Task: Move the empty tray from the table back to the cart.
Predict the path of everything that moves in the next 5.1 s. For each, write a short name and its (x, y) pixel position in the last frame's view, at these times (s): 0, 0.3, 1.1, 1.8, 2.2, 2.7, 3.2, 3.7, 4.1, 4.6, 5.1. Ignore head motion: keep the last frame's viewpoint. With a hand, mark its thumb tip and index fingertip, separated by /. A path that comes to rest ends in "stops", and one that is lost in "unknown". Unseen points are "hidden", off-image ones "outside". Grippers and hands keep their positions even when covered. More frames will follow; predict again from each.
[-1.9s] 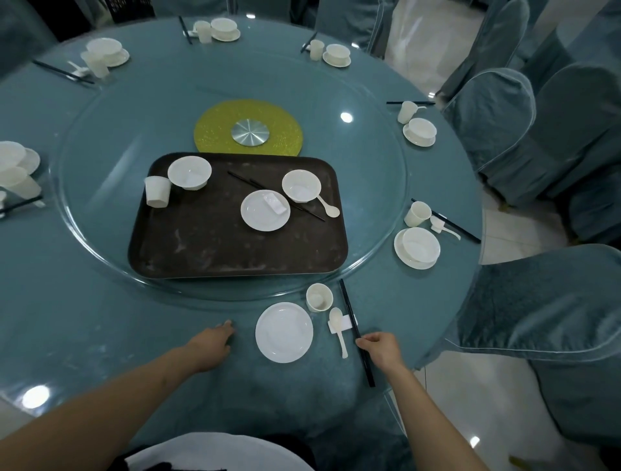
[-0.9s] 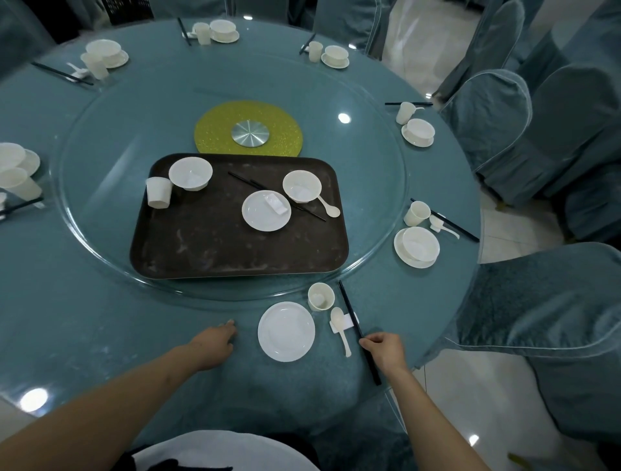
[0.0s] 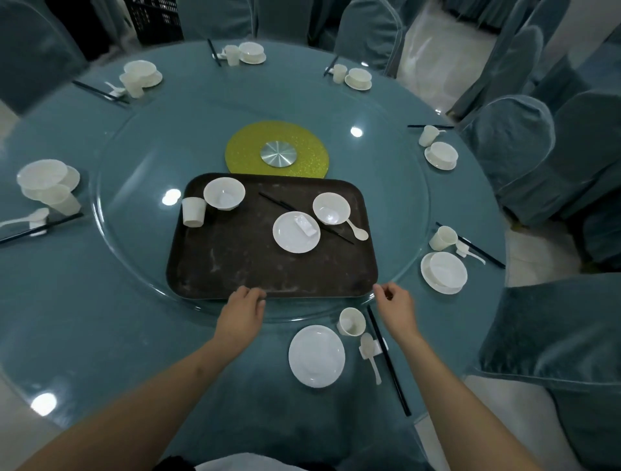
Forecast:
small white bowl: (331, 208) (331, 208) (331, 208) (328, 213) (320, 253) (322, 303) (320, 348) (319, 353) stops
left hand: (261, 301)/(262, 297) (255, 285)/(255, 281) (256, 285)/(255, 281) (257, 280)/(259, 276) (276, 265)/(285, 253) (286, 306)/(305, 289) (293, 352)/(312, 342) (287, 358)/(307, 344) (288, 358)/(305, 343) (286, 350)/(289, 334) (272, 316)/(274, 300)
right hand: (377, 287)/(379, 302) (354, 260)/(353, 273) (339, 220)/(340, 226) (335, 229)/(335, 228) (331, 269)/(329, 269) (338, 322)/(332, 322) (337, 372)/(328, 368) (337, 377)/(329, 373) (335, 378)/(327, 376) (346, 365)/(341, 373) (347, 333)/(340, 344)

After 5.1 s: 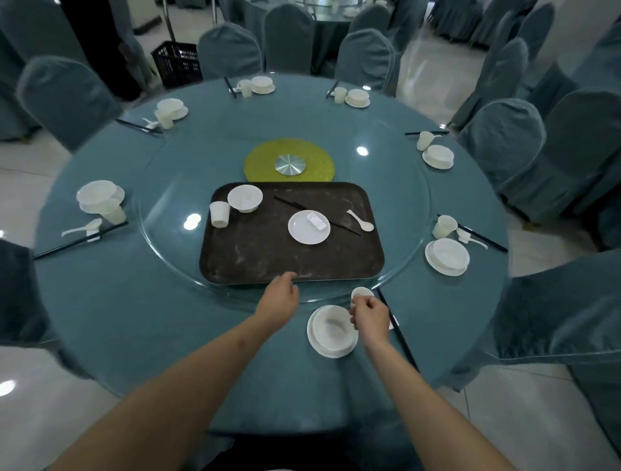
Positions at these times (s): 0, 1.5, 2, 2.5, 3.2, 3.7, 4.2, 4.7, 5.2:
left hand: (292, 287)/(292, 277) outside/(149, 405) unknown
right hand: (357, 299)/(352, 309) outside/(434, 374) outside unknown

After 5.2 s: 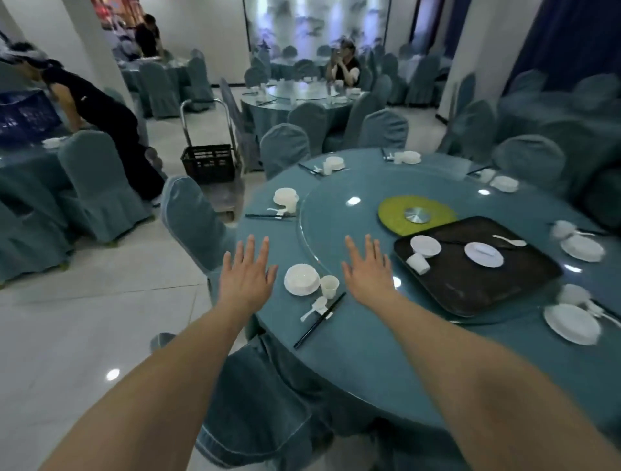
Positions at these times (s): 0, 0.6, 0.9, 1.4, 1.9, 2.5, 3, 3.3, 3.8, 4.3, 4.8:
dark brown tray: (475, 262) (475, 262) (475, 262) (475, 262) (475, 262) (475, 262) (475, 262) (475, 262) (437, 260) (428, 259) (421, 260)
left hand: (274, 264)/(263, 237) (350, 258)/(345, 235) (379, 258)/(374, 239) (403, 287)/(400, 274) (406, 310)/(403, 303) (392, 300)/(386, 299) (378, 291)/(372, 294) (381, 281)/(378, 282) (387, 282)/(385, 280) (390, 277)/(389, 275) (399, 277)/(396, 275)
right hand: (346, 261)/(352, 236) (411, 268)/(420, 247) (433, 268)/(442, 252) (454, 304)/(460, 299) (455, 321)/(460, 316) (442, 322)/(441, 311) (443, 323)/(443, 312) (448, 328)/(450, 315) (445, 324)/(446, 310) (437, 326)/(434, 309) (433, 328)/(426, 310)

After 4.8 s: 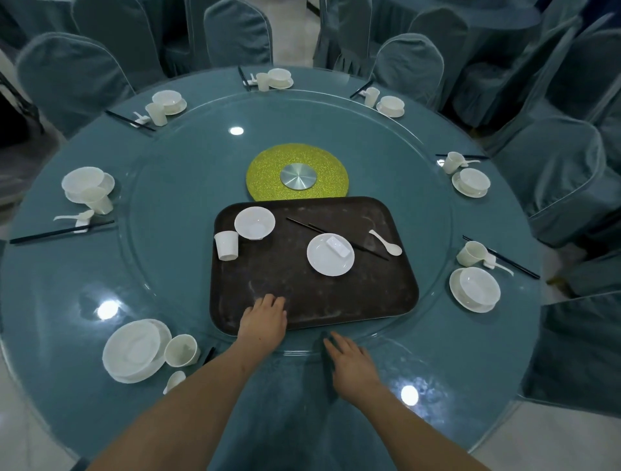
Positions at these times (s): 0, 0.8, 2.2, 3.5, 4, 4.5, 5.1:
small white plate: (330, 254) (338, 237) (375, 338) (364, 387) stops
white chopstick rest: (339, 247) (339, 247) (375, 322) (371, 372) (368, 369) (373, 365) (423, 367)
left hand: (284, 310)/(281, 302) (306, 258)/(303, 251) (339, 342)/(350, 335) (324, 399)/(339, 388) (323, 404)/(339, 394) (320, 400)/(326, 400) (321, 398)/(331, 401)
right hand: (340, 368)/(328, 337) (361, 261)/(358, 257) (391, 347)/(388, 338) (392, 395)/(390, 391) (373, 378)/(379, 368) (372, 379)/(378, 369) (428, 376)/(433, 369)

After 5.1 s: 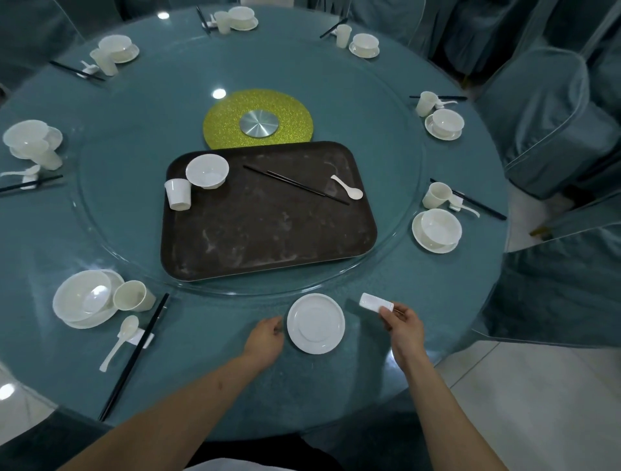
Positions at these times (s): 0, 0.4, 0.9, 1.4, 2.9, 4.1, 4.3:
white soup spoon: (348, 188) (348, 188) (348, 188) (348, 188) (341, 182) (349, 196) (354, 208)
left hand: (273, 335)/(283, 337) (271, 335)/(277, 321) (270, 335)/(274, 321) (266, 326)/(274, 319) (265, 217)/(268, 215) (266, 234)/(269, 231) (268, 242)/(271, 238)
right hand: (380, 312)/(387, 306) (387, 311)/(387, 307) (387, 312)/(389, 310) (386, 304)/(394, 302) (343, 188)/(344, 186) (349, 180)/(351, 182) (361, 195)/(362, 199)

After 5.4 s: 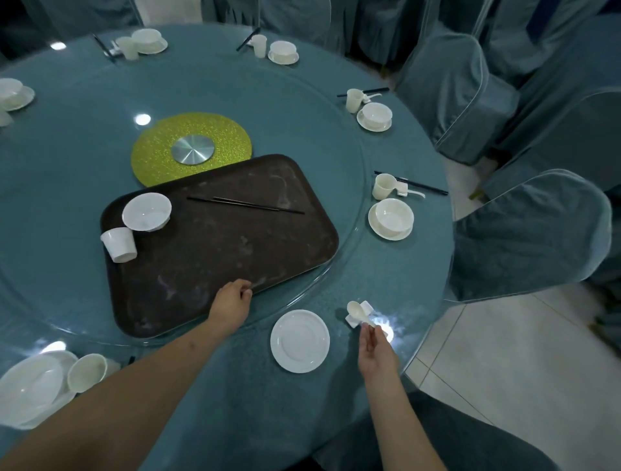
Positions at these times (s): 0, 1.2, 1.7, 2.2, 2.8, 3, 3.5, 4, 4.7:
left hand: (246, 289)/(247, 285) (245, 290)/(245, 285) (245, 289)/(245, 284) (237, 271)/(238, 270) (219, 223)/(218, 228) (217, 209)/(218, 204) (225, 203)/(233, 197) (225, 207)/(226, 206) (239, 236)/(239, 234)
right hand: (374, 328)/(371, 328) (369, 333)/(366, 333) (366, 332)/(361, 331) (330, 281)/(331, 284) (283, 210)/(281, 209) (278, 213)/(275, 212) (280, 226)/(278, 223) (276, 221)/(276, 219) (251, 203)/(254, 203)

